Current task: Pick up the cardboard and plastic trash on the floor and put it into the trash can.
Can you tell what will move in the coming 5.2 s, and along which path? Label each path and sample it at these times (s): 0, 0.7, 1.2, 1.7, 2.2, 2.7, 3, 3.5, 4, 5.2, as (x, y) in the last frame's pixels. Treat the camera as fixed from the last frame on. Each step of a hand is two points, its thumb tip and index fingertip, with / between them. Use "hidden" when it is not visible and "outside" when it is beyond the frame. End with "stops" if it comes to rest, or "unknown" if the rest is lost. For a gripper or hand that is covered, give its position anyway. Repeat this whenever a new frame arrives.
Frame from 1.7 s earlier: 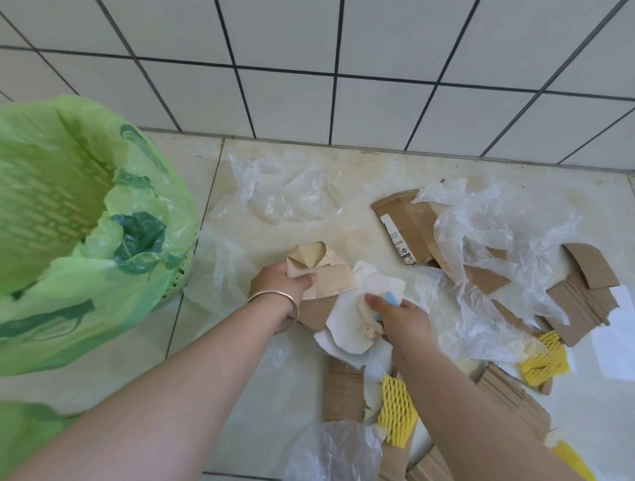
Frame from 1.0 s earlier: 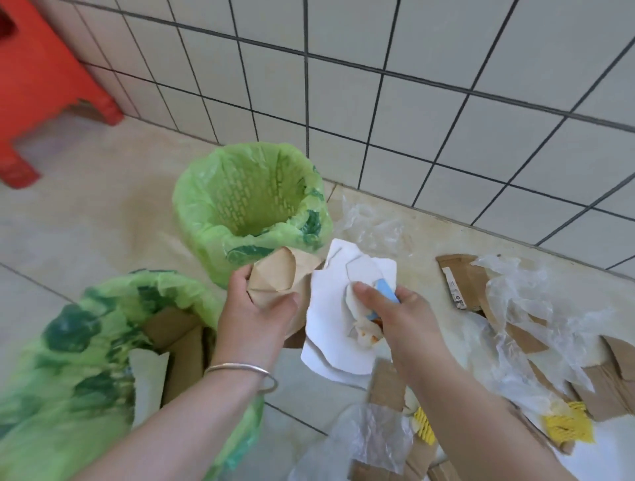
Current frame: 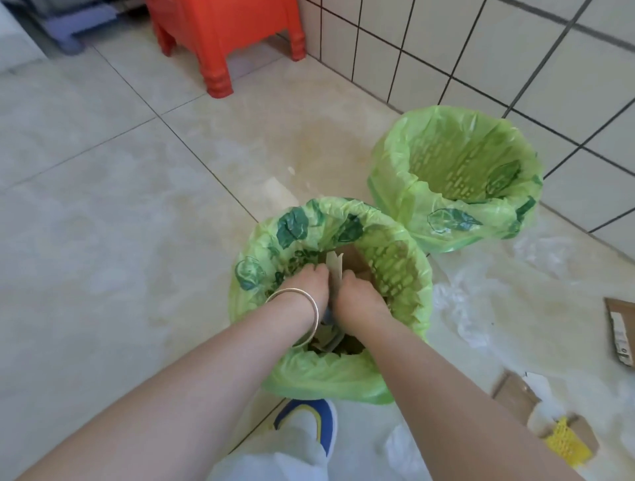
white paper scraps with blue patch: (334, 278) (348, 287) (360, 294) stops
left hand: (323, 305)/(322, 274) (446, 290)/(460, 242) outside outside outside/(524, 478) outside outside outside outside outside
right hand: (331, 296)/(340, 285) (451, 257)/(449, 243) outside outside outside outside outside outside outside outside

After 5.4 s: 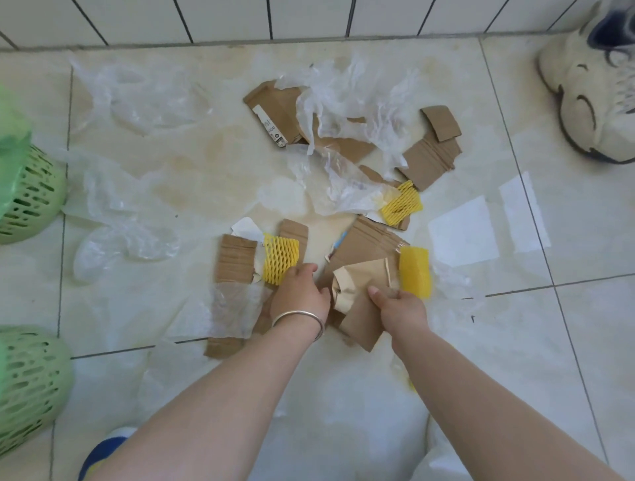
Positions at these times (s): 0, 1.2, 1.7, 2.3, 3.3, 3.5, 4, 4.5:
small brown cardboard piece: (363, 321) (437, 323) (434, 318) (290, 258) outside hidden hidden hidden
crumpled tan paper: (357, 283) (421, 283) (421, 278) (226, 195) hidden hidden hidden hidden
large flat cardboard panel: (365, 253) (411, 288) (410, 286) outside hidden hidden hidden hidden
blue carton scrap: (339, 241) (364, 261) (353, 255) (149, 159) outside outside hidden hidden
left hand: (322, 284)/(314, 263) (361, 279)/(339, 255) (356, 276)/(344, 276) (183, 198)/(183, 204) outside outside outside outside
right hand: (370, 285)/(376, 291) (428, 292)/(420, 296) (427, 287)/(419, 291) (274, 211)/(277, 211) outside outside outside outside

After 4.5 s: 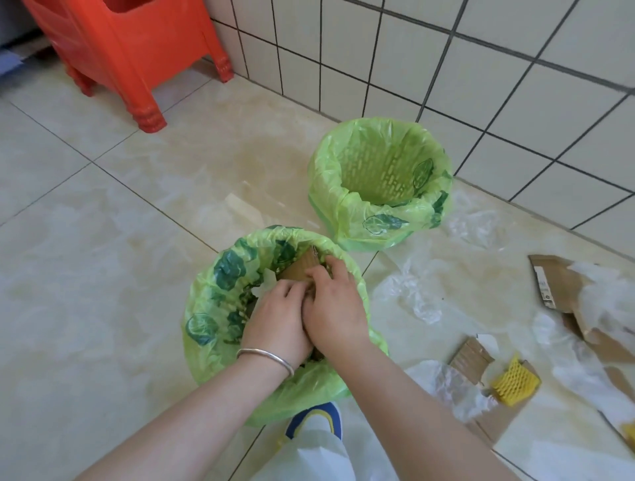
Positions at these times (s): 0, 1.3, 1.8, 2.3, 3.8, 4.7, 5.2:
corrugated cardboard strip with white card: (469, 362) (459, 367) (448, 395) (489, 412) (536, 401) (495, 375) (525, 386)
long brown cardboard strip: (504, 407) (508, 411) (503, 400) (597, 422) outside outside outside
cardboard scrap with shipping label: (626, 398) (626, 398) (626, 398) (626, 398) (593, 402) (631, 391) (611, 347)
yellow foam net: (516, 383) (516, 383) (516, 383) (514, 360) (496, 329) stops
clear plastic wrapper: (451, 389) (451, 389) (451, 389) (489, 442) outside stops
left hand: (309, 310)/(315, 281) (474, 356)/(454, 331) (486, 358)/(481, 357) (532, 386)/(517, 380) (558, 369)/(564, 371) (506, 338)/(512, 347) (525, 334)/(529, 347)
right hand: (311, 283)/(308, 267) (521, 411)/(532, 409) (505, 390)/(507, 388) (593, 405)/(586, 406) (616, 410)/(622, 412) outside outside

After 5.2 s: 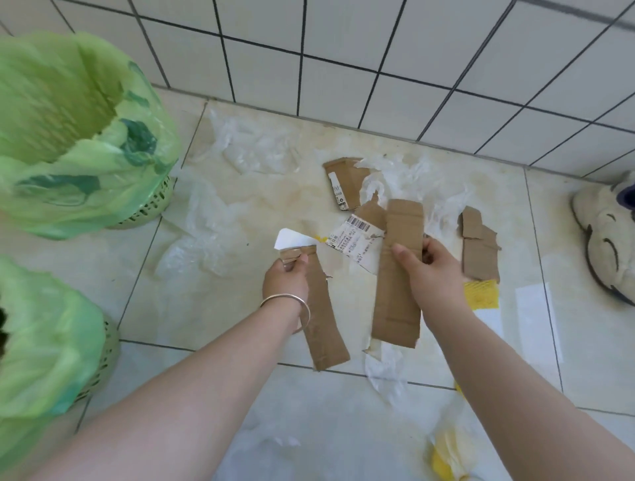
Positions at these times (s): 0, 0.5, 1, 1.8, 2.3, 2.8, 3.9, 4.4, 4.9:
corrugated cardboard strip with white card: (317, 303) (238, 317) (164, 334) outside outside outside hidden hidden hidden
long brown cardboard strip: (399, 273) (280, 304) (212, 298) outside outside outside hidden hidden hidden
cardboard scrap with shipping label: (359, 235) (232, 263) (169, 269) outside outside hidden hidden hidden hidden
taped cardboard with white sticker: (349, 185) (349, 185) (349, 185) (349, 185) (349, 185) (349, 185) (349, 185) (349, 185) (368, 205)
left hand: (302, 252)/(305, 264) (212, 264)/(211, 263) (150, 254)/(139, 256) outside outside outside (371, 270)/(385, 257) (380, 255)/(389, 239) (357, 194)/(341, 178)
right hand: (396, 244)/(398, 242) (268, 276)/(271, 268) (196, 269)/(202, 255) outside outside outside (387, 261)/(377, 276) (392, 258)/(395, 249) (419, 220)/(422, 202)

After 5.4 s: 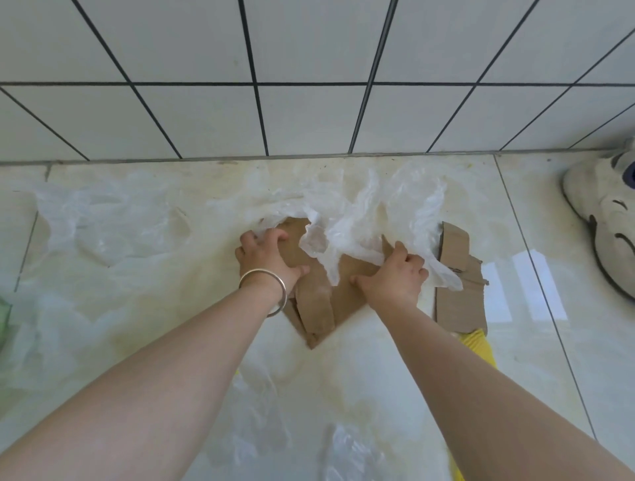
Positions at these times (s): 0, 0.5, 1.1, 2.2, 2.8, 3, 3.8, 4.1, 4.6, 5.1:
taped cardboard with white sticker: (313, 278) (312, 349) (343, 370) (359, 331) (310, 321) (250, 352) hidden hidden outside outside
brown cardboard piece with flap: (459, 281) (459, 281) (459, 281) (436, 280) (465, 304) (380, 359) hidden hidden outside outside
left hand: (306, 262)/(286, 232) (315, 344)/(262, 292) (342, 362)/(324, 348) (359, 311)/(333, 300) (309, 310)/(277, 313) (238, 358)/(188, 374) unknown
right hand: (354, 276)/(399, 246) (349, 330)/(372, 317) (382, 334)/(369, 327) (439, 250)/(450, 267) (480, 276)/(482, 297) (388, 323)/(389, 345) unknown

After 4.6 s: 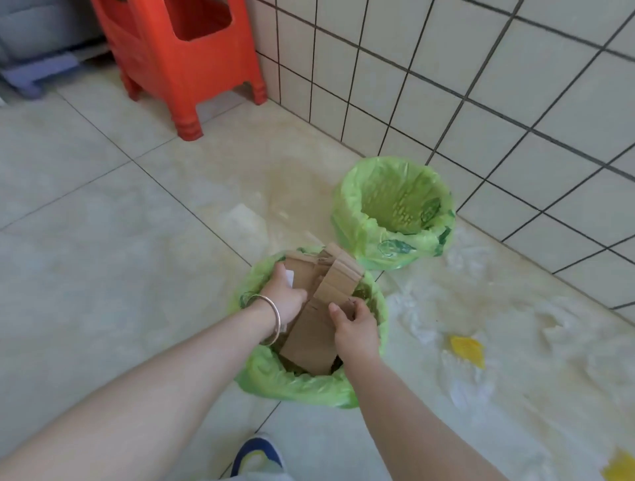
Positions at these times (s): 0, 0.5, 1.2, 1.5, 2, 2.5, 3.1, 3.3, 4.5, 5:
taped cardboard with white sticker: (310, 283) (302, 307) (317, 291) (331, 314) (331, 314) (331, 314) (331, 314) (331, 314) hidden hidden
brown cardboard piece with flap: (322, 315) (313, 315) (300, 302) (310, 337) (310, 337) (310, 337) (310, 337) (310, 337) hidden hidden
thin clear plastic film: hidden hidden hidden (384, 472) (384, 472) (397, 442) (352, 397) (358, 404) outside outside
left hand: (301, 291)/(283, 264) (291, 314)/(287, 302) (371, 326)/(379, 299) (468, 464)/(474, 441) outside/(427, 458) (421, 468)/(414, 452) (381, 400)/(372, 369) (382, 406)/(369, 399) outside outside
right hand: (334, 301)/(339, 295) (318, 321)/(327, 319) (389, 373)/(396, 346) outside/(494, 465) outside outside/(414, 458) (461, 467)/(447, 450) outside/(459, 477) outside outside

